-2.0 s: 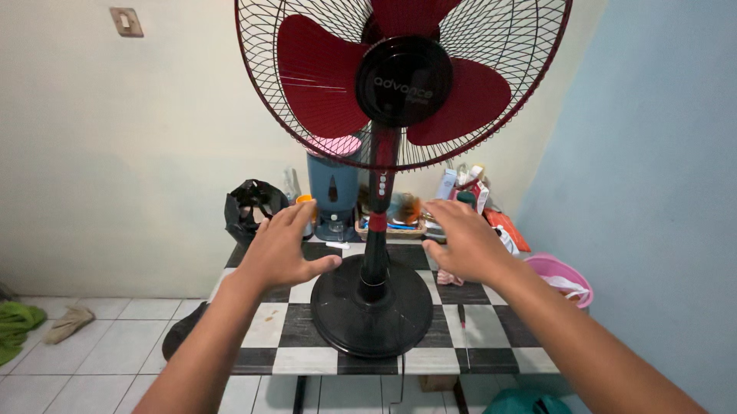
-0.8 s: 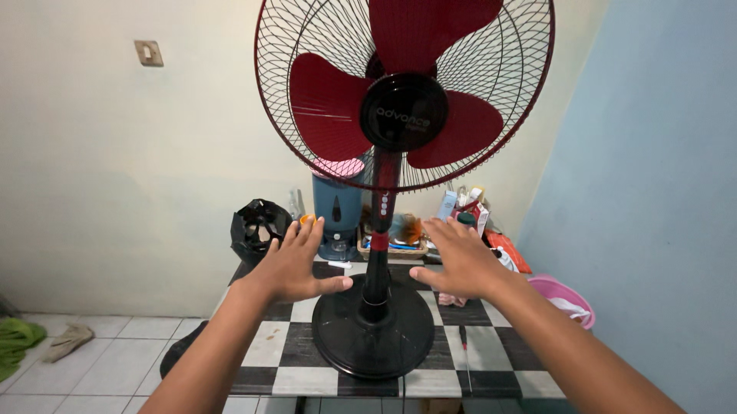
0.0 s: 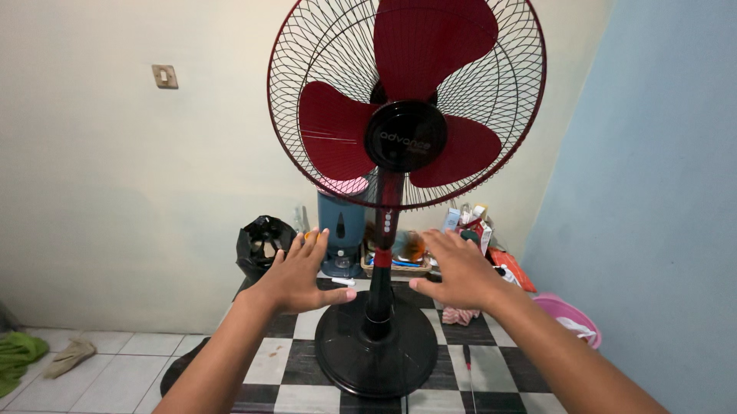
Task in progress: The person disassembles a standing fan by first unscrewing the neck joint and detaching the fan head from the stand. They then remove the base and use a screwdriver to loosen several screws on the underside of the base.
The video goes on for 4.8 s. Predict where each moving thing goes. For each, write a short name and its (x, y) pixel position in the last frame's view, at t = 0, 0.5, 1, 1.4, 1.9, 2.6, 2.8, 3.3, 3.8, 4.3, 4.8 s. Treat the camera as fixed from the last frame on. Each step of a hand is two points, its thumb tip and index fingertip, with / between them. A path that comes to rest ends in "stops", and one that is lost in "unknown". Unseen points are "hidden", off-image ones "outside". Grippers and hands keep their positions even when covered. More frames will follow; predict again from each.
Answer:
red and black standing fan: (390, 189) (390, 189) (390, 189) (390, 189) (390, 189) (395, 187) (395, 188) (392, 197) (395, 207) stops
left hand: (352, 299)/(322, 232) (353, 294)/(325, 230) (361, 281)/(352, 222) (358, 279)/(351, 223) (325, 269)/(323, 226) (320, 132)/(303, 118) (315, 134)/(304, 122) (320, 194)/(328, 183) (408, 218)/(399, 218) (409, 221)/(399, 204) (409, 222)/(404, 211)
right hand: (415, 285)/(425, 231) (412, 283)/(422, 231) (412, 276)/(424, 229) (411, 278)/(425, 232) (395, 283)/(409, 234) (393, 236)/(402, 231) (384, 236)/(387, 228) (376, 230)/(378, 225) (381, 247)/(384, 236) (385, 268)/(386, 256) (382, 268)/(384, 262)

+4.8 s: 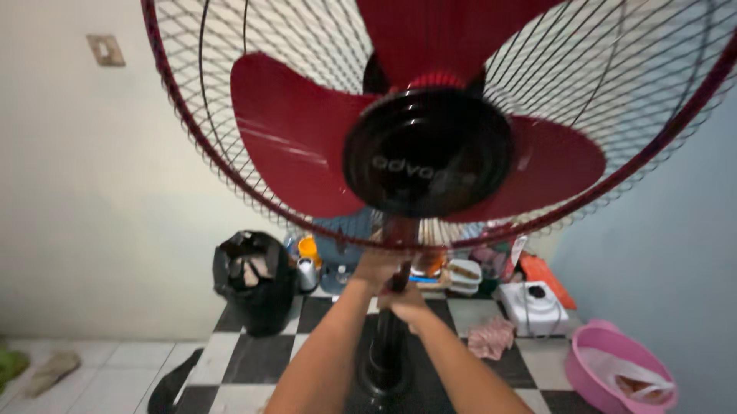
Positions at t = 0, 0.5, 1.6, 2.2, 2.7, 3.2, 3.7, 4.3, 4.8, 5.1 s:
red and black standing fan: (401, 230) (400, 229) (405, 233) (405, 222) (408, 202) (409, 206) (401, 187) (411, 179) (404, 223) (398, 233)
left hand: (412, 251)/(407, 235) (410, 251)/(406, 242) (381, 270)/(383, 256) (407, 301)/(396, 286) (404, 303)/(397, 292) (405, 304)/(394, 291) (398, 315)/(399, 304) (401, 288)/(391, 276) (412, 305)/(402, 287) (411, 299)/(401, 284)
right hand: (379, 303)/(381, 296) (371, 296)/(379, 289) (389, 285)/(393, 271) (382, 239)/(404, 224) (401, 241)/(383, 226) (395, 247)/(381, 233) (382, 228)/(381, 234) (384, 223)/(391, 222) (392, 248)/(388, 236) (387, 242)/(405, 226)

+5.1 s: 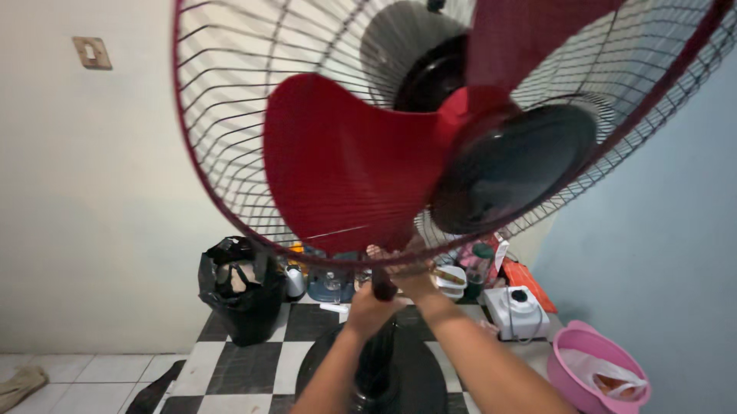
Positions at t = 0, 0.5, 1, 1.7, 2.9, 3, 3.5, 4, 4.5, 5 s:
red and black standing fan: (394, 238) (397, 232) (390, 244) (389, 253) (393, 242) (394, 242) (393, 241) (392, 247) stops
left hand: (405, 305)/(395, 290) (404, 276)/(395, 266) (409, 287)/(395, 276) (408, 288)/(402, 276) (407, 290)/(399, 274) (407, 289)/(400, 274) (405, 288)/(400, 273) (403, 293)/(396, 287) (409, 285)/(403, 271) (409, 287)/(401, 282)
right hand: (381, 247)/(399, 230) (378, 248)/(402, 229) (382, 319)/(385, 300) (381, 301)/(380, 287) (438, 303)/(440, 303) (437, 300)/(439, 301) (412, 312)/(407, 299) (371, 317)/(370, 303) (374, 294)/(373, 289) (378, 301)/(383, 297)

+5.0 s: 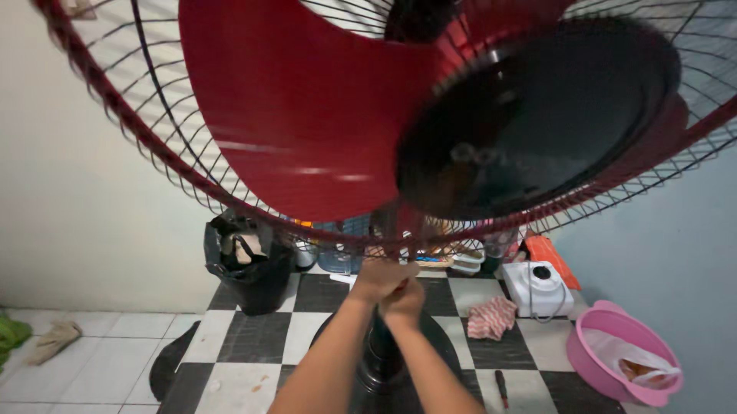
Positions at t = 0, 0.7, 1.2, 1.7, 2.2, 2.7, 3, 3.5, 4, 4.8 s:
right hand: (383, 278)/(389, 273) (379, 302)/(387, 282) (383, 302)/(382, 284) (378, 273)/(383, 264) (378, 289)/(399, 274) (378, 275)/(389, 261) (375, 285)/(384, 268) (376, 284)/(386, 273) (371, 292)/(381, 274) (375, 292)/(393, 271)

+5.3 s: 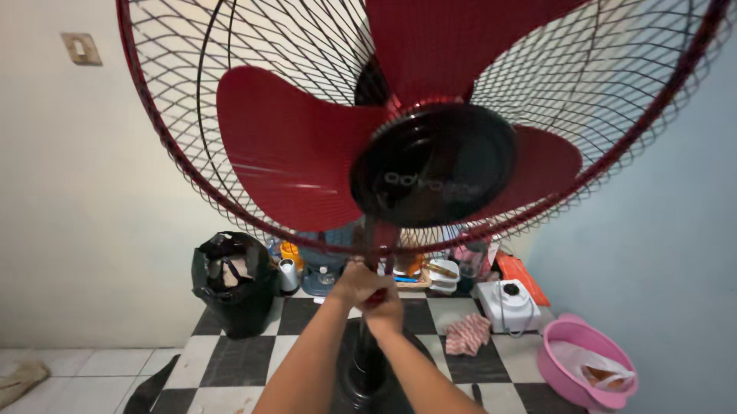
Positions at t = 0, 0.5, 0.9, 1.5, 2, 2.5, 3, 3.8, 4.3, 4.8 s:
red and black standing fan: (382, 236) (378, 249) (380, 251) (378, 251) (376, 242) (382, 239) (382, 237) (383, 235) stops
right hand: (354, 299)/(370, 284) (368, 323)/(363, 308) (362, 305)/(370, 295) (361, 315)/(373, 296) (363, 315)/(375, 296) (365, 307)/(375, 290) (367, 309)/(376, 292) (366, 311)/(373, 293) (362, 307)/(372, 290) (362, 302)/(376, 287)

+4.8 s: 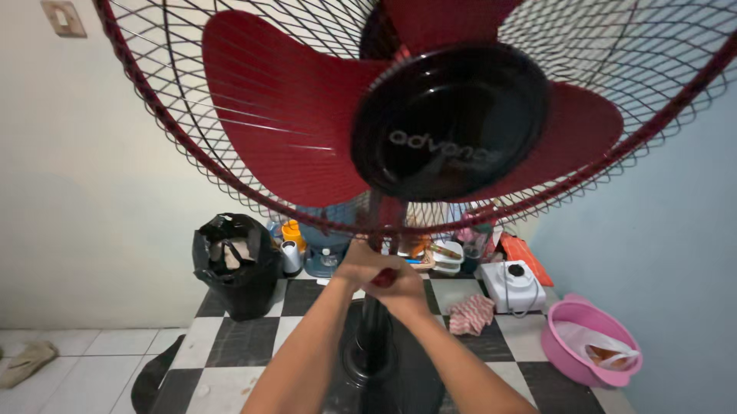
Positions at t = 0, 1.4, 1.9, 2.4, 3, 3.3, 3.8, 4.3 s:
left hand: (397, 262)/(390, 246) (400, 262)/(391, 242) (400, 265)/(392, 243) (401, 261)/(395, 242) (399, 261)/(390, 238) (394, 261)/(388, 236) (402, 255)/(381, 225) (397, 236)/(390, 215)
right hand: (364, 284)/(378, 269) (365, 286)/(372, 269) (377, 294)/(375, 275) (368, 286)/(372, 269) (365, 290)/(376, 268) (369, 291)/(377, 269) (368, 284)/(379, 270) (362, 291)/(384, 273)

